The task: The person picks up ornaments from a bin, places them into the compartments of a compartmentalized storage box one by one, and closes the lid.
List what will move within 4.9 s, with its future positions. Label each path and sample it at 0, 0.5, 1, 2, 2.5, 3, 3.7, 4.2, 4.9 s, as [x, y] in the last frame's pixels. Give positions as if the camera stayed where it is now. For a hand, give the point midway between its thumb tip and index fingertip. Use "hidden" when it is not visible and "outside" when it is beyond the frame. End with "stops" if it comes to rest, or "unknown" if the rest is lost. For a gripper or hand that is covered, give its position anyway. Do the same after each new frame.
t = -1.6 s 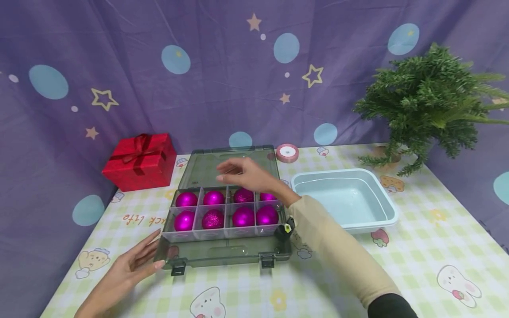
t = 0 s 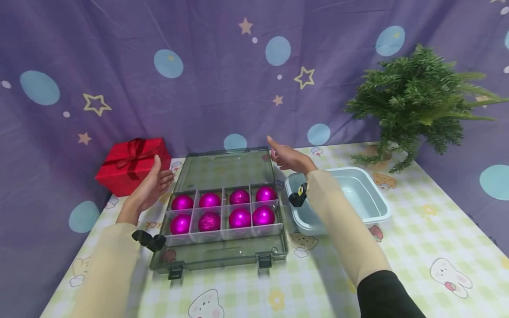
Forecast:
translucent gray storage box lid: [227, 169] [227, 169] [227, 168] [224, 157] [218, 151] [215, 158] [213, 178] [215, 198] [217, 212]
left hand: [159, 164] [164, 164] [163, 162] [150, 156] [143, 153] [139, 164] [130, 191] unknown
right hand: [267, 148] [257, 151] [258, 151] [263, 140] [265, 139] [269, 151] [280, 170] [279, 184] [279, 196]

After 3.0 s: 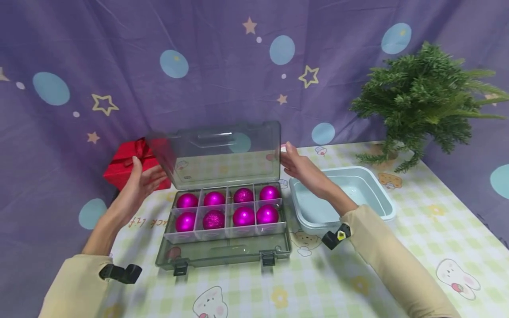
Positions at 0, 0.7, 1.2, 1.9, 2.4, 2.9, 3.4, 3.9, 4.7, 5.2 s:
translucent gray storage box lid: [220, 156] [217, 177] [219, 196] [221, 210] [224, 217] [224, 221] stops
left hand: [145, 162] [137, 189] unknown
right hand: [272, 150] [284, 169] [282, 182] [282, 194] [278, 207] [273, 222] [273, 228] [273, 230] [270, 237] [270, 232]

